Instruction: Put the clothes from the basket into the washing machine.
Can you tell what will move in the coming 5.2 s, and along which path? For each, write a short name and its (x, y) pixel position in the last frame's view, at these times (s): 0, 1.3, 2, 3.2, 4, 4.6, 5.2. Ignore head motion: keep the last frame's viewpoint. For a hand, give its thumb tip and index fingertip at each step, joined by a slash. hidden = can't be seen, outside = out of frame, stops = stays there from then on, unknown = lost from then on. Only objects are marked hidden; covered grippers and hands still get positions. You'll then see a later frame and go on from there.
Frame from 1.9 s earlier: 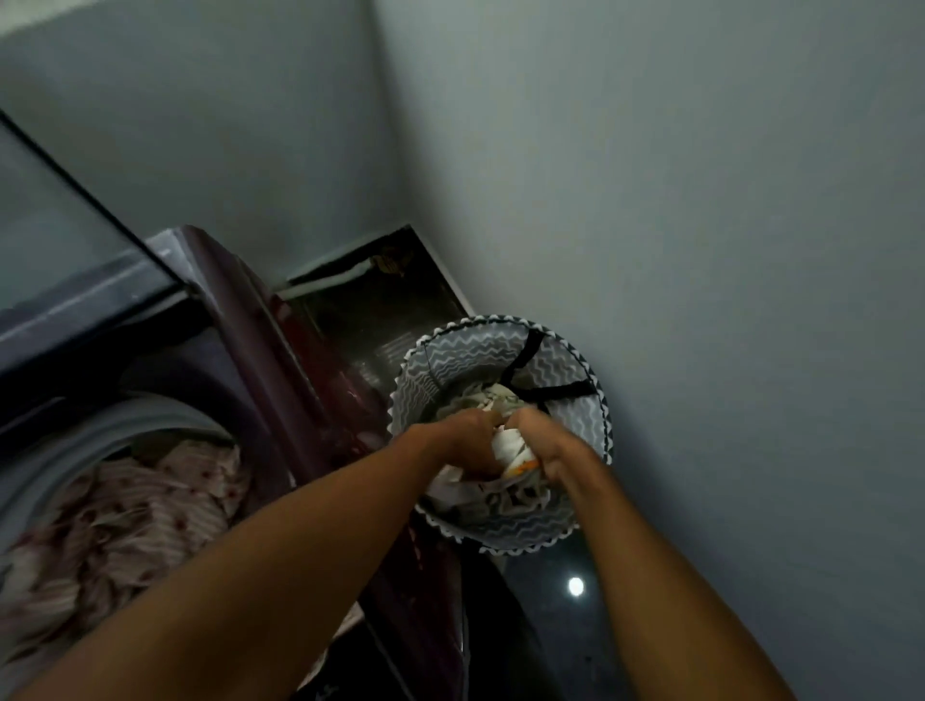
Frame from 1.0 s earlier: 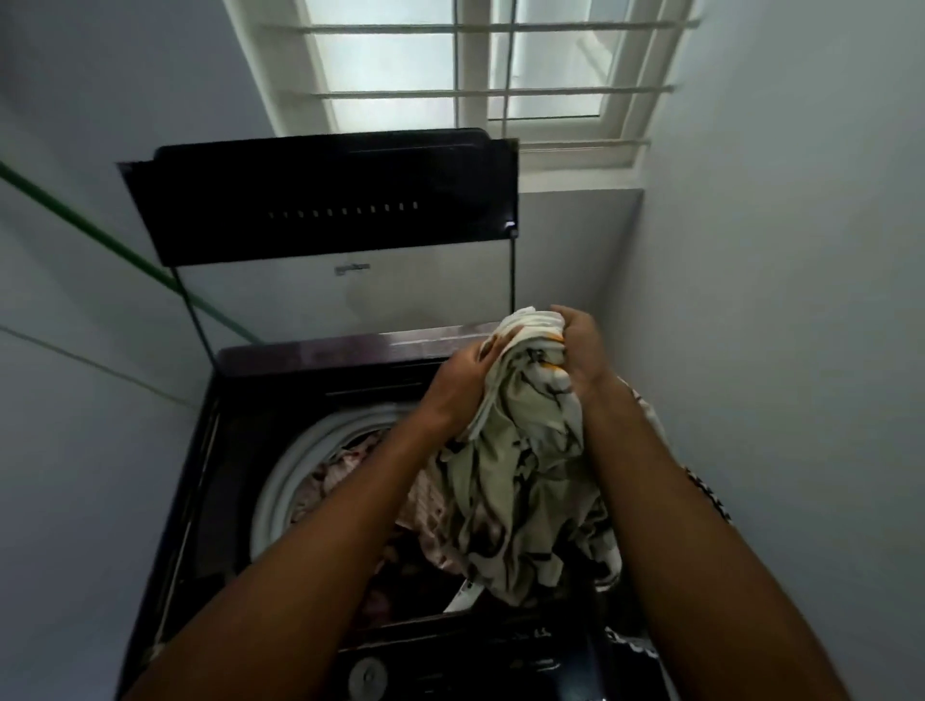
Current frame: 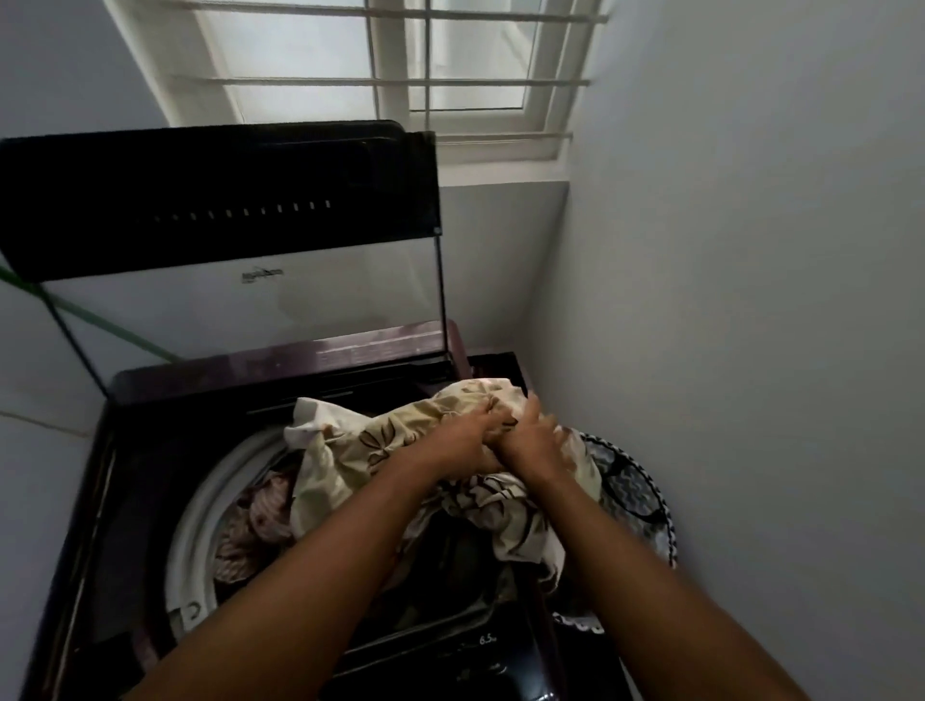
cream floral bedsheet bundle: (441, 463) (403, 494) (397, 501) (413, 507) (389, 519) (382, 532) (379, 528)
left hand: (499, 464)/(512, 407) (366, 471)/(352, 405) (269, 527)/(279, 503) (480, 481)/(471, 419) (247, 495)/(253, 465) (350, 506)/(349, 466) (486, 541)/(483, 443)
right hand: (481, 428)/(531, 397) (346, 434)/(374, 432) (285, 538)/(302, 533) (466, 459)/(500, 443) (242, 498)/(287, 478) (368, 466)/(381, 424) (465, 480)/(497, 438)

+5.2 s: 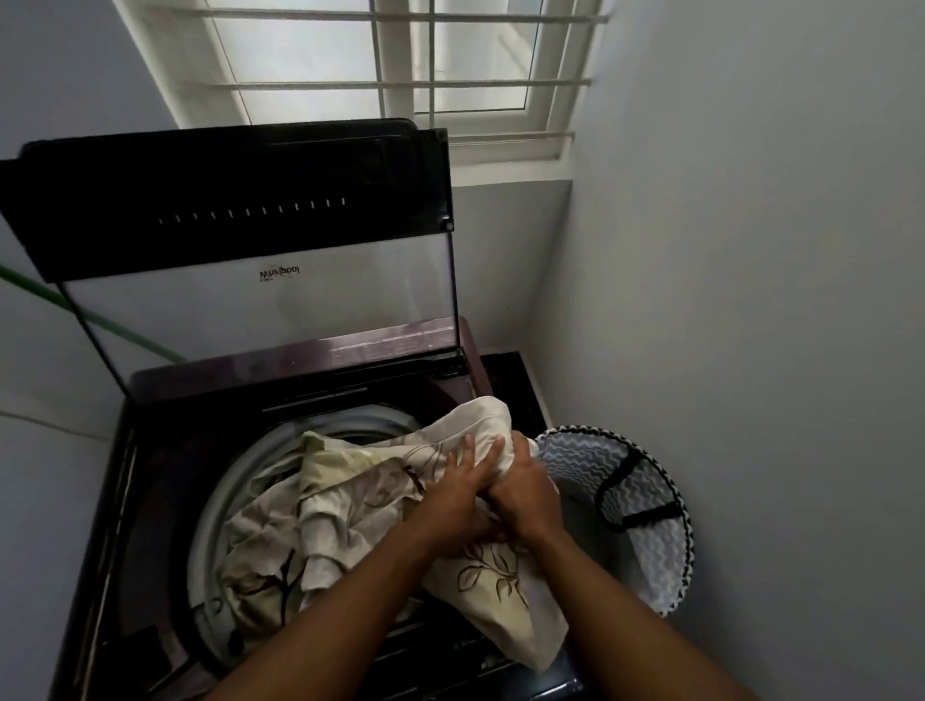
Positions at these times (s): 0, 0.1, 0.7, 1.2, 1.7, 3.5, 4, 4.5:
cream floral bedsheet bundle: (397, 520) (398, 516) (384, 527) (323, 526) (336, 516) (361, 523) (397, 514) (397, 514)
left hand: (503, 532)/(497, 435) (503, 532)/(497, 435) (482, 510)/(480, 434) (315, 526)/(306, 475) (350, 530)/(333, 483) (366, 537)/(365, 491) unknown
right hand: (481, 472)/(511, 431) (481, 469)/(512, 429) (498, 455)/(509, 448) (313, 527)/(325, 460) (349, 549)/(354, 473) unknown

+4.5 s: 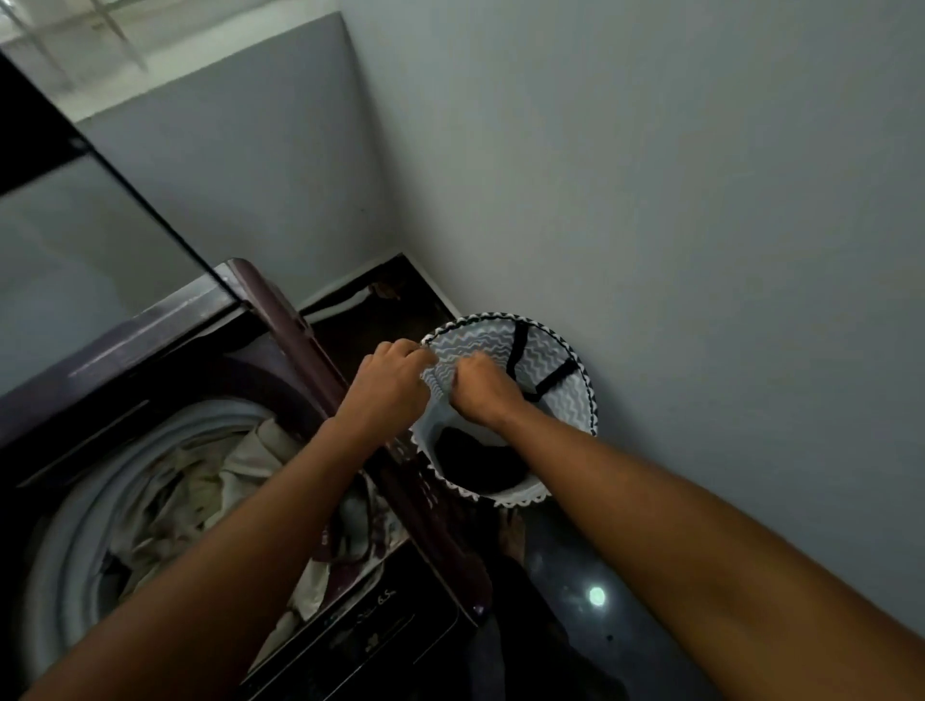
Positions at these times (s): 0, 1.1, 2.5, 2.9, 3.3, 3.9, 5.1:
dark olive garment: (477, 461) (482, 459) (279, 371) (37, 542) (62, 582) (155, 556) (178, 559)
left hand: (418, 385)/(435, 358) (483, 435)/(468, 429) (234, 329)/(257, 327) outside (10, 574)/outside (168, 581)/(164, 538) (194, 591)/(174, 534)
right hand: (456, 383)/(461, 379) (481, 437)/(490, 443) (318, 342)/(304, 360) (88, 480)/(60, 524) (126, 549)/(145, 547) (199, 551)/(205, 513) (243, 557)/(215, 507)

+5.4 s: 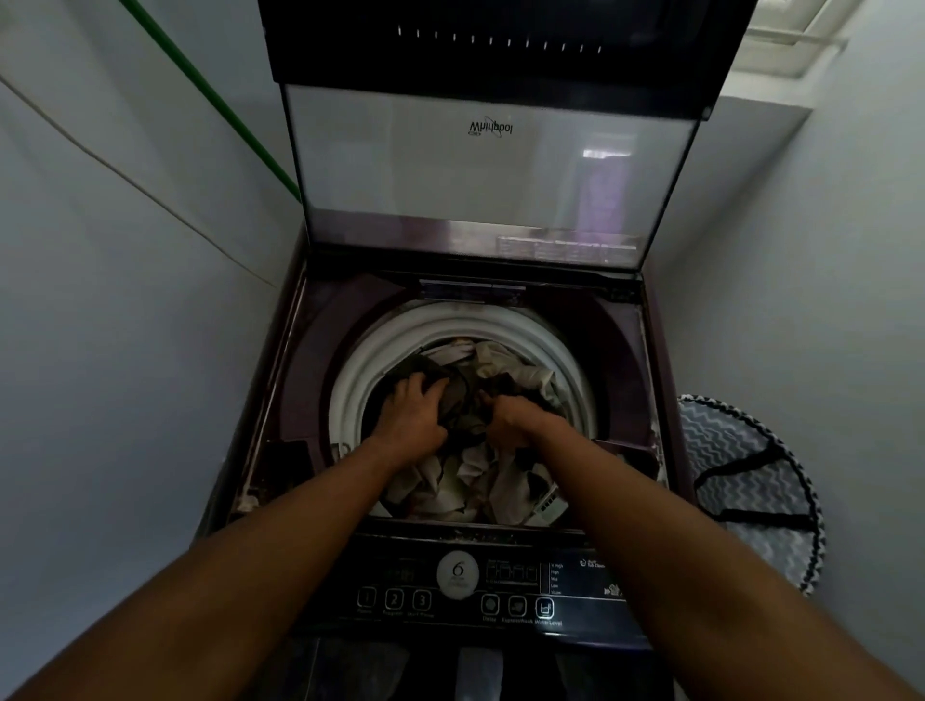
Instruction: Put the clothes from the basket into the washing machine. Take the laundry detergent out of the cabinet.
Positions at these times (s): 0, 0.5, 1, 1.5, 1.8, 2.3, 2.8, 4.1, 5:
left hand: (442, 430)/(444, 379) (450, 421)/(450, 384) (438, 279)/(438, 259) unknown
right hand: (479, 434)/(482, 393) (479, 440)/(484, 389) (502, 299)/(496, 278) unknown

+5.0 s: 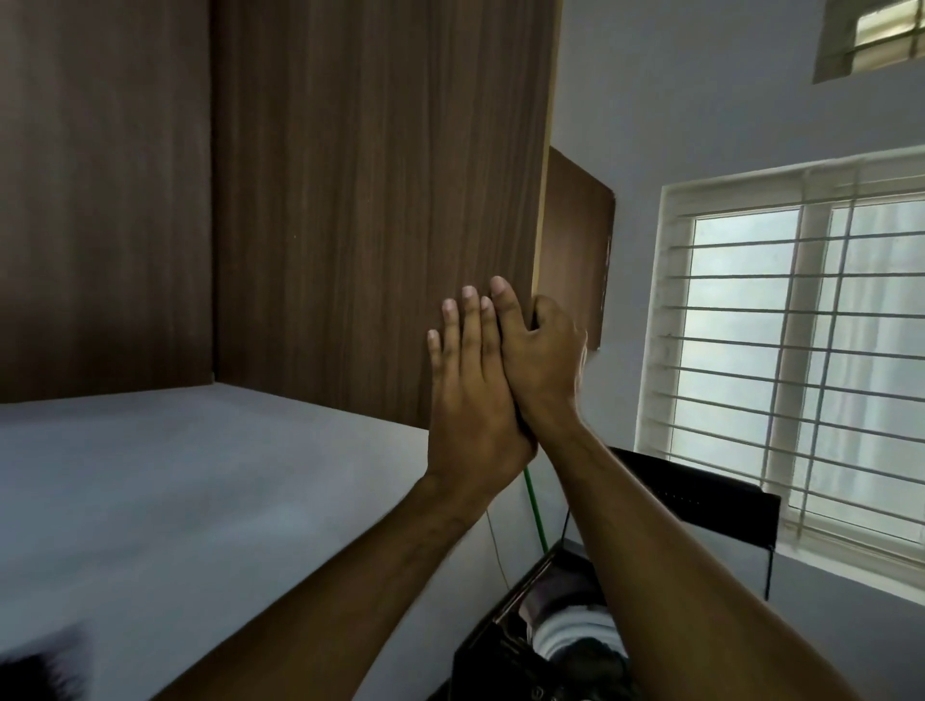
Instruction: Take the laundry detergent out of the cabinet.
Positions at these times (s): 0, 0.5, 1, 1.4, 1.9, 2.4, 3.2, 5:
wooden cabinet door: (376, 202) (346, 189) (330, 190) (187, 279) stops
left hand: (545, 392)/(482, 306) (493, 384)/(417, 307) (456, 421)/(362, 321) (569, 505)/(582, 425) (474, 368)/(463, 342) (407, 342)/(399, 321) (299, 319)/(293, 299) (285, 302)/(216, 288)
right hand: (501, 284)/(511, 334) (435, 267)/(452, 334) (379, 280)/(389, 358) (485, 412)/(519, 427) (498, 314)/(510, 352) (419, 308)/(428, 331) (300, 321)/(303, 310) (254, 310)/(251, 313)

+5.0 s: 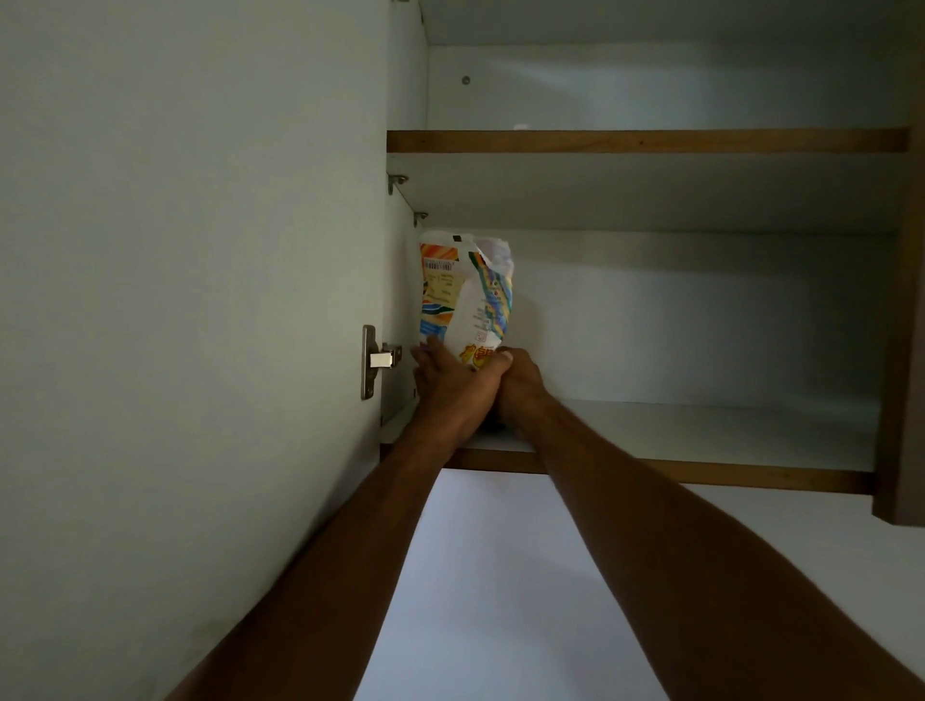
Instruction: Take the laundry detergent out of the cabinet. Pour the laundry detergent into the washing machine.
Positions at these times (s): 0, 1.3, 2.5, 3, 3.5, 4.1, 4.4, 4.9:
colorful detergent bag: (465, 321) (530, 328) outside hidden hidden hidden hidden hidden
left hand: (506, 352)/(428, 333) (514, 336)/(449, 321) outside unknown
right hand: (469, 363)/(472, 366) (499, 391)/(513, 369) outside unknown

